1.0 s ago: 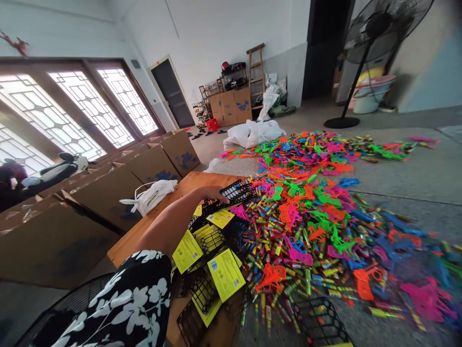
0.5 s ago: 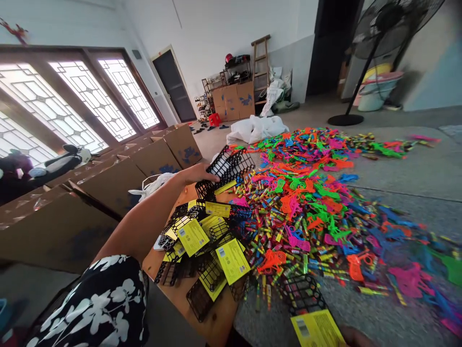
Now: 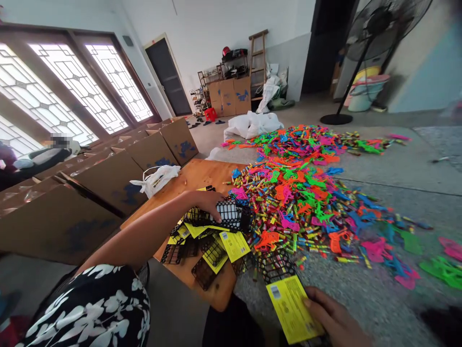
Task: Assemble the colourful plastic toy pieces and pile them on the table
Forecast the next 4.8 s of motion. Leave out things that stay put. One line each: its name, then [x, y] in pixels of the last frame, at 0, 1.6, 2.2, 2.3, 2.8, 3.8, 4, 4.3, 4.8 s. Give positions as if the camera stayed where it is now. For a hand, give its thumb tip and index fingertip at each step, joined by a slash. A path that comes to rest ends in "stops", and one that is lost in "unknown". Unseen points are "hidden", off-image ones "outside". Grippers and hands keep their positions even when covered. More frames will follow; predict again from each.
bunch of black plastic racks with yellow cards: [231, 212] [166, 230] [180, 253] [169, 261] [193, 297] [401, 344] [414, 344] outside outside
black plastic rack with yellow card: [289, 297] [249, 218] [268, 272] [268, 271] [248, 289] hidden hidden hidden hidden
left hand: [219, 222]/[226, 209] [174, 234]/[176, 230] [184, 257]/[190, 250] [175, 261]/[183, 256] [197, 299]/[202, 290] [386, 342]/[366, 281] outside/[373, 288] outside/[413, 310] outside
right hand: [298, 298]/[293, 300] [237, 217]/[240, 217] [259, 256]/[260, 252] [256, 260]/[257, 256] [242, 289]/[244, 268] outside outside outside outside

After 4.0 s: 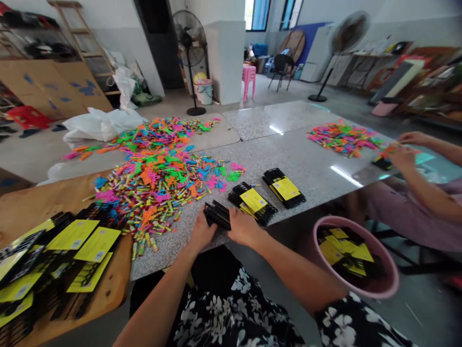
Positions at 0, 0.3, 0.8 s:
bunch of black plastic racks with yellow cards: [218, 215] [257, 193] [262, 215]
stack of black racks with yellow cards: [252, 202] [252, 202] [263, 232]
left hand: [215, 224]/[206, 204] [227, 210]/[220, 202] [256, 210]/[243, 203]
right hand: [229, 232]/[229, 213] [256, 196]/[259, 194] [263, 216]/[261, 207]

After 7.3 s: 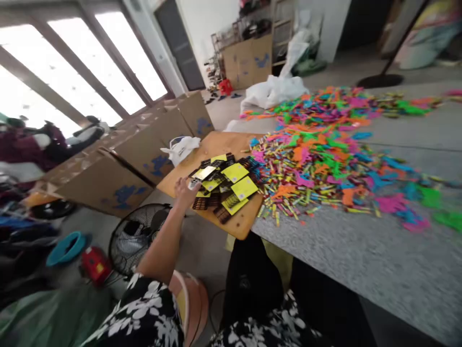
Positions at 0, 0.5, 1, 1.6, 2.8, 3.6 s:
bunch of black plastic racks with yellow cards: [210, 184] [210, 184] [214, 183] [217, 184] [238, 138] [205, 190]
bunch of black plastic racks with yellow cards: [244, 190] [244, 190] [252, 190] [263, 178] [279, 152] [255, 184]
left hand: [200, 185]/[190, 178] [207, 175]/[204, 170] [220, 184]/[215, 179] [219, 186]/[217, 181] [235, 143]/[233, 139] [214, 192]/[210, 188]

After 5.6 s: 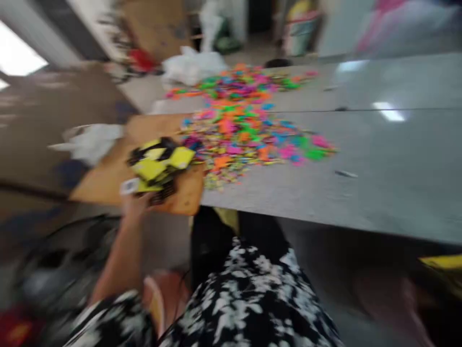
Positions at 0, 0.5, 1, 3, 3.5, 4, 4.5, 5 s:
black plastic rack with yellow card: [183, 155] [183, 155] [183, 155] [184, 159] [184, 159] [170, 179] hidden hidden
bunch of black plastic racks with yellow cards: hidden [156, 187] [156, 187] [156, 187] [150, 189] [142, 191] [53, 285] hidden
bunch of black plastic racks with yellow cards: hidden [147, 158] [147, 158] [147, 158] [147, 158] [147, 158] [147, 156] [158, 156]

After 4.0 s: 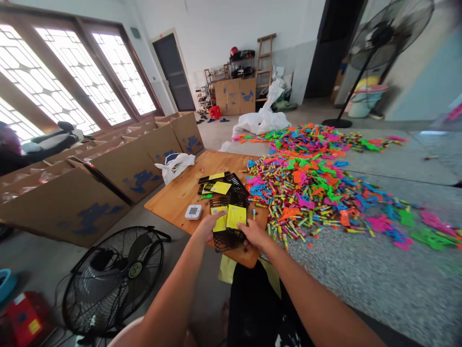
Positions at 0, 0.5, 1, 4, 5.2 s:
bunch of black plastic racks with yellow cards: [220, 222] [138, 297] hidden hidden hidden
left hand: [230, 210]/[232, 212] [148, 295]/[143, 289] [149, 258]/[142, 253] unknown
right hand: [236, 224]/[239, 227] [227, 198]/[238, 192] [230, 192]/[237, 178] outside unknown

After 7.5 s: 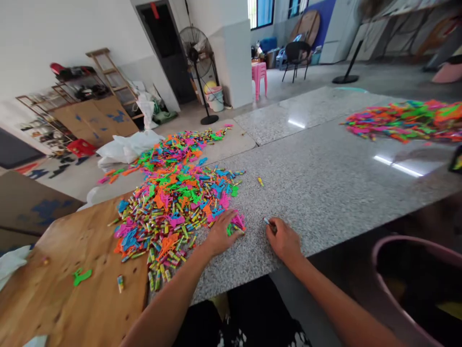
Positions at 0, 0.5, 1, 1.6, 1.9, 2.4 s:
pink plastic toy gun: [237, 223] [243, 214] [229, 215] [209, 228] [209, 230] [219, 232]
small blue-tipped toy dart: [269, 223] [261, 234] [254, 229] [223, 236] [223, 236] [230, 242]
left hand: [239, 231]/[238, 213] [245, 221]/[238, 214] [234, 214]/[230, 211] [215, 237]/[213, 232] [214, 235]/[212, 232] [224, 234]/[222, 234]
right hand: [268, 225]/[268, 223] [261, 239]/[259, 236] [252, 226]/[255, 225] [223, 238]/[224, 232] [228, 236]/[224, 235] [229, 246]/[228, 244]

